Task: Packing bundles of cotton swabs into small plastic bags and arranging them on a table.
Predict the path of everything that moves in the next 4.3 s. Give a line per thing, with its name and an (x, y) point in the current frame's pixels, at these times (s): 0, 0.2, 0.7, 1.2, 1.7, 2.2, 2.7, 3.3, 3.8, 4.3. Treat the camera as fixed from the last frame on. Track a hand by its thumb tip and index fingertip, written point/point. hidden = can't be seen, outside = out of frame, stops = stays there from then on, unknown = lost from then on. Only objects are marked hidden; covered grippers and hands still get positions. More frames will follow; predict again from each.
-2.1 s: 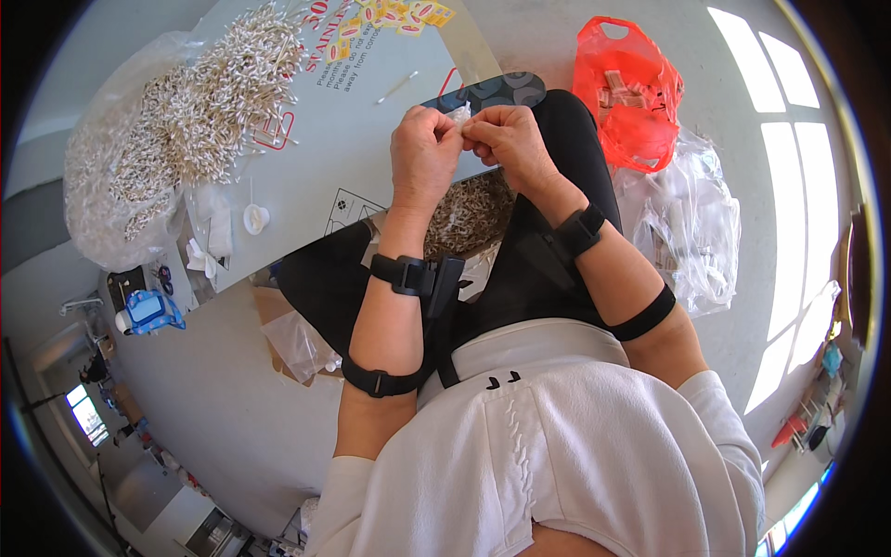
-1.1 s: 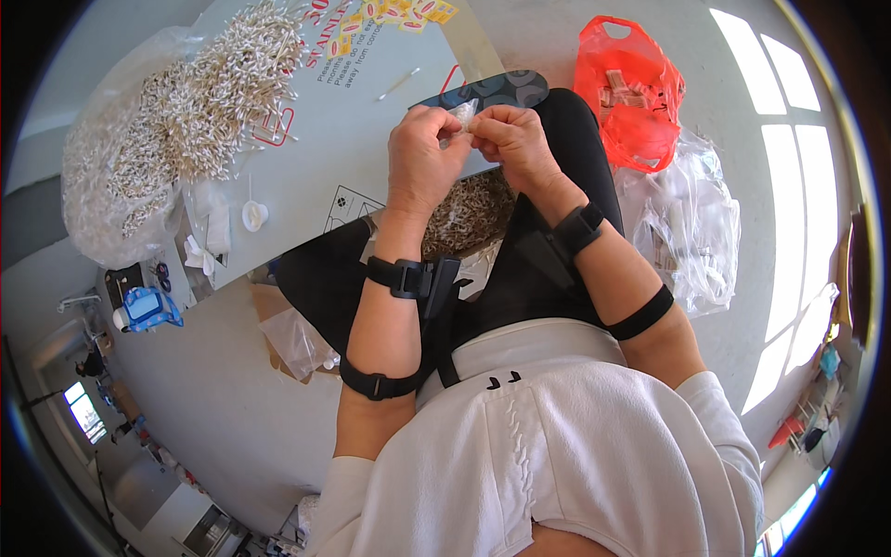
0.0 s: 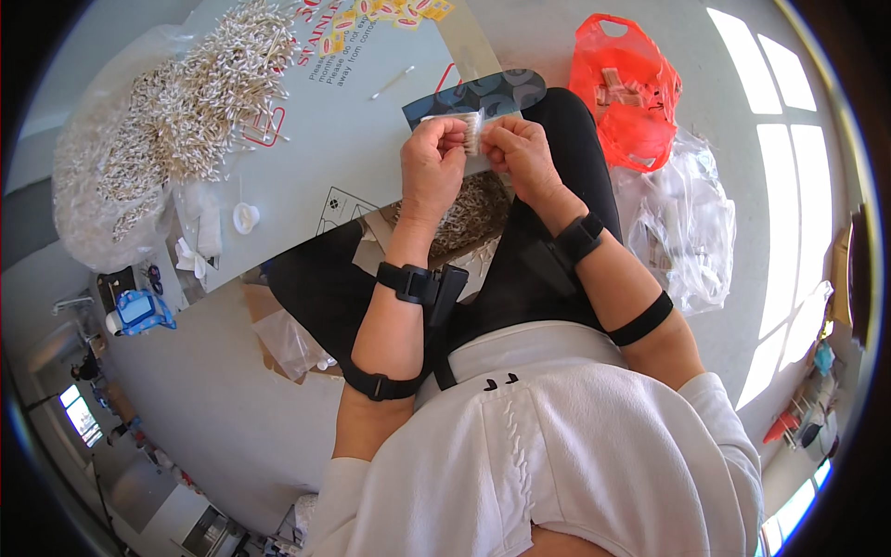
small clear bag of cotton swabs: (461, 131) (453, 135) (465, 142) (462, 143) (440, 163) (444, 192) (456, 219) (469, 237) (409, 179) (405, 175)
left hand: (458, 145)/(464, 128) (443, 144)/(437, 117) (479, 177)/(463, 120) (462, 172)/(451, 122) (441, 159)/(441, 129) (461, 188)/(462, 156) (489, 228)/(481, 175) (498, 229)/(490, 167) (465, 208)/(375, 124) (425, 192)/(411, 132)
right hand: (484, 131)/(484, 137) (486, 134)/(487, 142) (497, 139)/(495, 148) (476, 144)/(483, 150) (454, 166)/(460, 171) (474, 186)/(448, 138) (485, 189)/(443, 156) (503, 218)/(460, 171) (454, 196)/(464, 161) (449, 181)/(435, 145)

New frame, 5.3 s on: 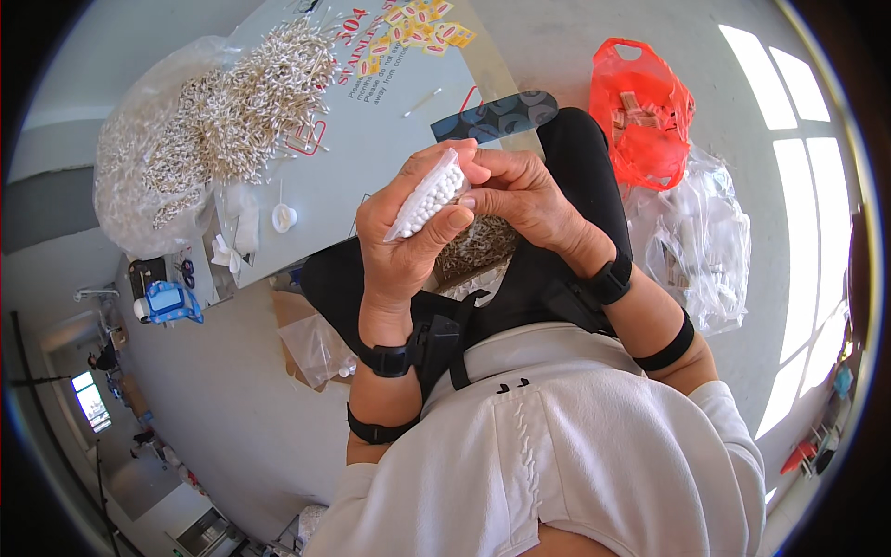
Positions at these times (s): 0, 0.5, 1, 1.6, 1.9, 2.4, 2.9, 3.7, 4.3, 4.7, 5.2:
small clear bag of cotton swabs: (430, 195) (439, 201) (447, 207) (448, 200) (448, 201) (436, 193) (443, 194) (439, 179) (461, 192) (459, 197) (449, 187)
left hand: (477, 217)/(463, 149) (485, 204)/(470, 156) (486, 206)/(469, 166) (483, 203)/(461, 164) (481, 202)/(461, 167) (471, 191)/(446, 166) (469, 193)/(448, 170) (446, 178)/(438, 169) (450, 194)/(451, 184) (442, 193)/(447, 186) (426, 182)/(424, 182)

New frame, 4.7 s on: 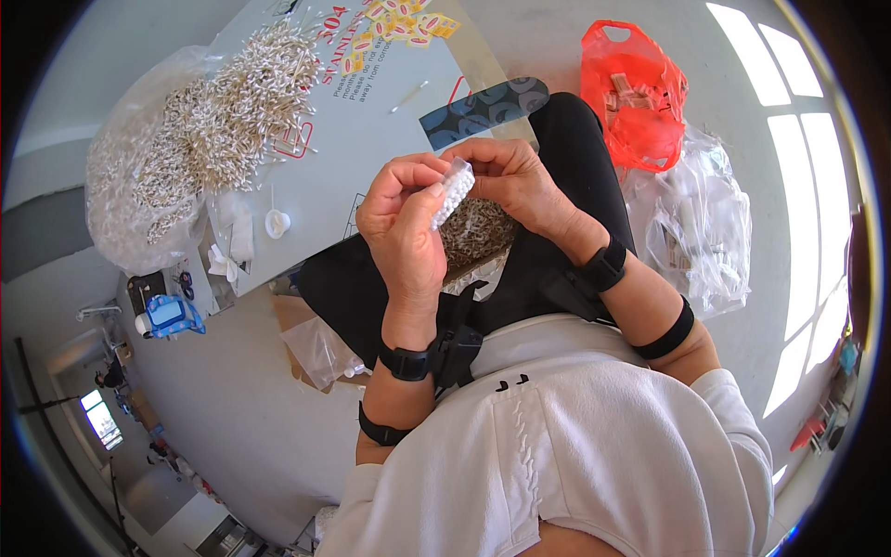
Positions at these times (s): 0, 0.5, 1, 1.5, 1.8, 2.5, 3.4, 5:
small clear bag of cotton swabs: (452, 192) (442, 182) (439, 165) (449, 154) stops
left hand: (434, 190)/(439, 182) (418, 180)/(415, 179) (429, 158)/(427, 169) (440, 161)/(449, 163) (439, 163)/(447, 161) (447, 157)/(447, 160) stops
right hand: (459, 189)/(440, 164) (463, 185)/(447, 165) (448, 161)/(449, 160) (449, 158)/(461, 166) (449, 157)/(457, 166) stops

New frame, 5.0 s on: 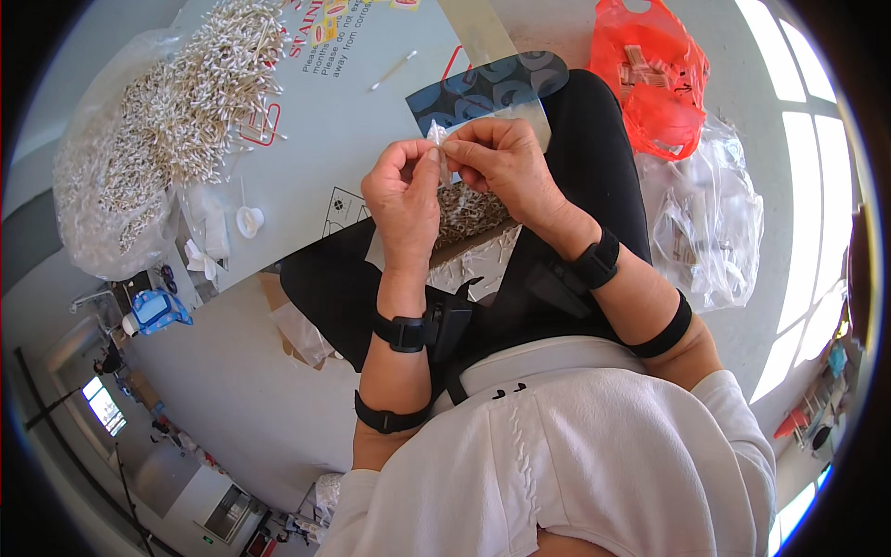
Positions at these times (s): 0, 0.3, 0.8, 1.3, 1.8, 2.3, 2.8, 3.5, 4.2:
left hand: (434, 148)/(437, 152) (434, 149)/(435, 153) (427, 148)/(431, 152) (255, 216)/(250, 210) (246, 219)/(245, 223) (443, 179)/(432, 174) (438, 169)/(435, 172) (449, 156)/(438, 170) (445, 152)/(437, 164)

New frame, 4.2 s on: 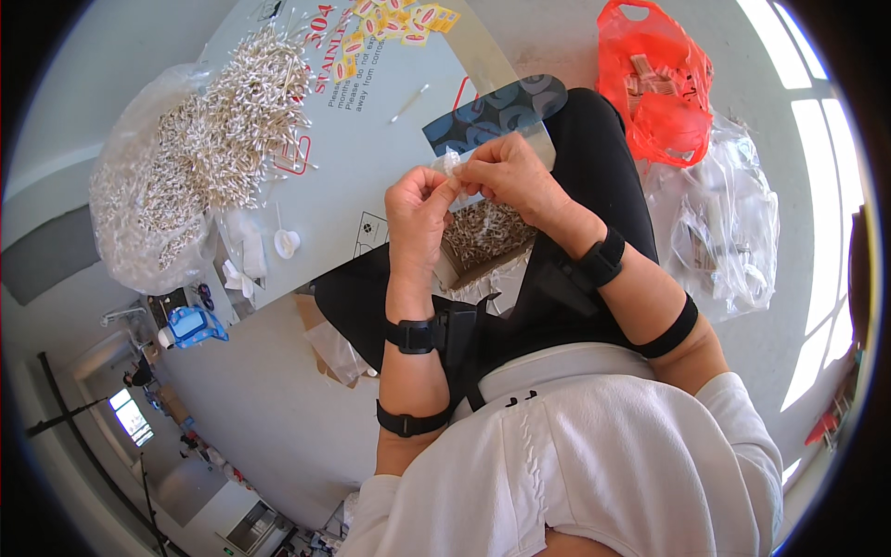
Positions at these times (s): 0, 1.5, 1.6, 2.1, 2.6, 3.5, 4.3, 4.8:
small clear bag of cotton swabs: (451, 166) (455, 159) (454, 160) (457, 159) (461, 166) (419, 180) (433, 167) (441, 168)
left hand: (460, 177)/(453, 188) (461, 172)/(459, 182) (463, 172)/(460, 182) (469, 173)/(462, 182) (459, 170)/(453, 179) (286, 232)/(287, 233) (421, 180)/(421, 175) (428, 178)/(426, 179)
right hand: (464, 176)/(469, 187) (469, 165)/(476, 173) (469, 165)/(475, 175) (471, 164)/(484, 170) (475, 168)/(473, 165) (439, 178)/(444, 182) (442, 160)/(452, 165) (442, 151)/(452, 154)

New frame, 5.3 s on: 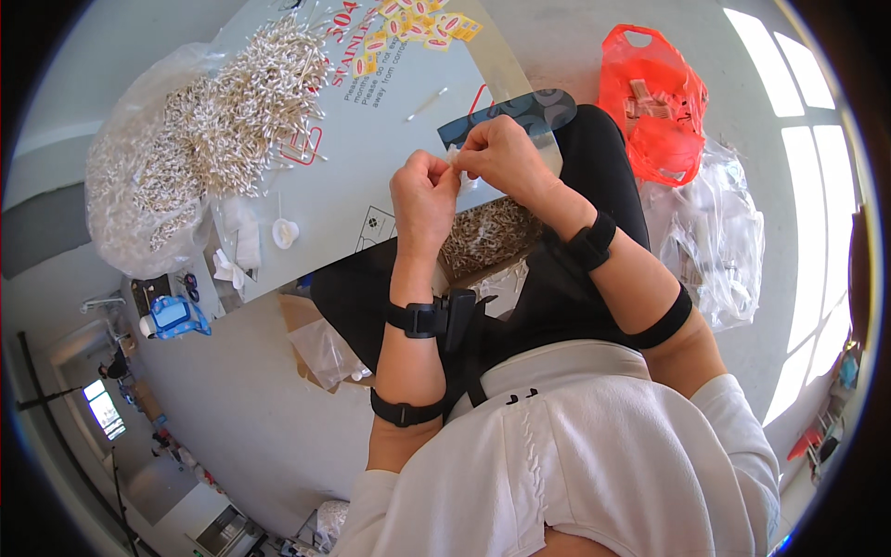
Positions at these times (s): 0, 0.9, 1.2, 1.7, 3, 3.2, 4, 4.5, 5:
small clear bag of cotton swabs: (457, 162) (457, 174) (465, 170) (468, 167) stops
left hand: (454, 167)/(446, 176) (446, 167)/(441, 177) (443, 169)/(437, 176) (436, 169)/(426, 169) (433, 178)/(428, 173) (435, 177)/(428, 177) (434, 178)/(428, 179) (433, 183)/(426, 183) (438, 177)/(431, 171)
right hand: (462, 159)/(473, 165) (467, 156)/(473, 164) (483, 141)/(480, 147) (491, 139)/(471, 139) (484, 143)/(474, 146) (485, 141)/(473, 150) (486, 143)/(473, 153) (490, 142)/(474, 150) (494, 138)/(477, 146)

